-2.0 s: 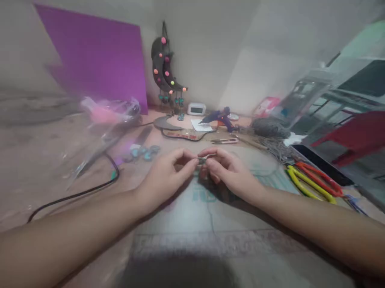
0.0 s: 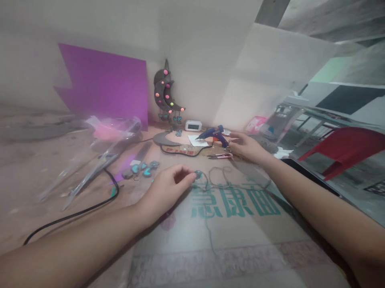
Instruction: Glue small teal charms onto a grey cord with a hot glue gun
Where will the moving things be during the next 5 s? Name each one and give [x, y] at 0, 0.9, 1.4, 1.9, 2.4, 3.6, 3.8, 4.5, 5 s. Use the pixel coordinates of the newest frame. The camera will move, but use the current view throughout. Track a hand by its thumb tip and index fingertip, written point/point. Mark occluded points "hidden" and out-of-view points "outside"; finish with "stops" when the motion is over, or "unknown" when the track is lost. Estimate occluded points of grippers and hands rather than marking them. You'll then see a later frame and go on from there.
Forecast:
blue hot glue gun: [215, 134] [234, 123] [239, 168] [234, 177] [232, 178] [232, 177] [232, 177] [231, 179] [230, 180]
right hand: [228, 143]/[228, 135] [224, 132]/[223, 137] [225, 174]/[228, 178] [219, 183]/[224, 182] [220, 182]/[224, 183] [220, 182]/[223, 183] [220, 183]/[223, 182] [219, 185]/[226, 184] [218, 185]/[227, 186]

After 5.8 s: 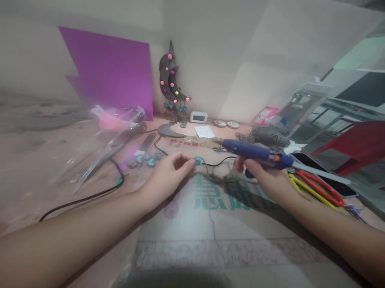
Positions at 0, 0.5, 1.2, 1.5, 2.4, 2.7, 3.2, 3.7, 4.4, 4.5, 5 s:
blue hot glue gun: [255, 153] [234, 135] [221, 124] stops
small teal charm: [199, 161] [200, 163] [201, 164] [202, 166] [204, 168] [204, 168] [205, 168] [207, 171] stops
grey cord: [209, 184] [208, 181] [209, 181] [208, 184] [208, 188] [209, 188] [209, 189] [210, 193] stops
left hand: [196, 160]/[193, 167] [197, 163]/[195, 168] [198, 164]/[196, 169] [200, 166]/[197, 171] [201, 168]/[199, 172] [200, 168]/[198, 172] [201, 168]/[200, 171] [203, 172]/[202, 176] [205, 174]/[205, 175] [204, 176]/[204, 177] [201, 173]/[201, 176]

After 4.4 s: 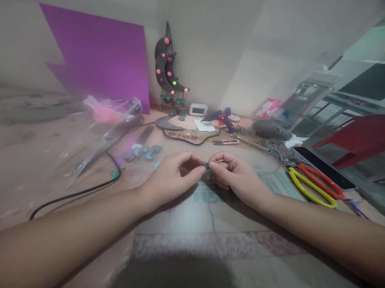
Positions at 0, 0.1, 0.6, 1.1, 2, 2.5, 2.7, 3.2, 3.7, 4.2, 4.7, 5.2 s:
left hand: [204, 168]/[204, 169] [204, 169]/[204, 170] [200, 166]/[200, 170] [202, 169]/[202, 171] [200, 169]/[202, 171] [203, 165]/[205, 167] [203, 164]/[204, 169] [200, 169]/[200, 172] [202, 172]/[202, 173] [201, 169]/[202, 173] [192, 149]/[201, 156] [189, 142]/[188, 149]

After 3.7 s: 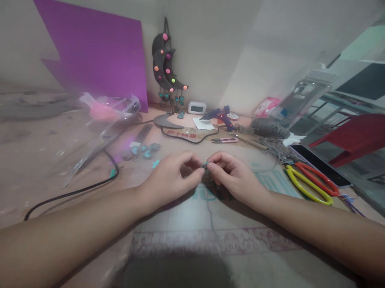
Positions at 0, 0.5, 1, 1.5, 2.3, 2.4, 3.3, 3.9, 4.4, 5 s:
small teal charm: [205, 165] [204, 166] [203, 165] [208, 159] [206, 161] [206, 160] [206, 159] [203, 158] [201, 158] [194, 152]
grey cord: [208, 187] [208, 187] [210, 187] [213, 183] [214, 183] [215, 184] [210, 180] [211, 183] [211, 180] [219, 166]
left hand: [201, 170]/[201, 171] [199, 167]/[201, 171] [191, 147]/[199, 154] [188, 140]/[187, 147] [192, 150]/[190, 152] [190, 146]/[188, 149] [200, 162]/[199, 164] [198, 161]/[195, 166] [197, 160]/[194, 164] [193, 153]/[189, 159]
right hand: [206, 164]/[207, 169] [205, 167]/[206, 171] [205, 164]/[207, 168] [210, 157]/[211, 162] [207, 159]/[210, 164] [207, 160]/[210, 165] [210, 157]/[209, 163] [217, 152]/[207, 154] [217, 151]/[214, 155] [261, 111]/[263, 113]

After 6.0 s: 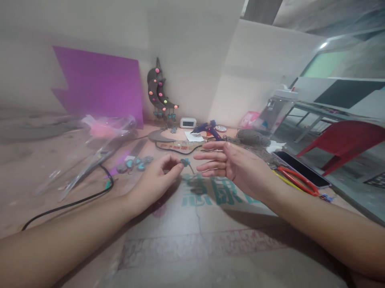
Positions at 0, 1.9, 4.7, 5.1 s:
small teal charm: [185, 162] [180, 174] hidden hidden
grey cord: [197, 178] [197, 216] stops
right hand: [221, 142]/[205, 148] [201, 176]/[196, 167] [194, 189]/[181, 162] [198, 183]/[188, 156]

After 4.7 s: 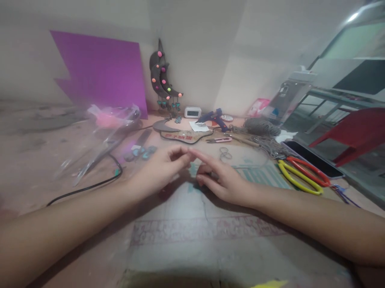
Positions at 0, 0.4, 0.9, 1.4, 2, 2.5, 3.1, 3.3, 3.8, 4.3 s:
grey cord: [203, 200] [203, 200] [203, 200] [203, 200] [203, 200] [201, 191] [200, 183] stops
right hand: [199, 177]/[186, 150] [203, 171]/[193, 144] [202, 176]/[188, 151] [202, 176]/[188, 150] [205, 154]/[202, 144] [215, 146]/[209, 142] [205, 168]/[203, 165] [215, 150]/[213, 154] [215, 144]/[216, 158] [215, 147]/[202, 153]

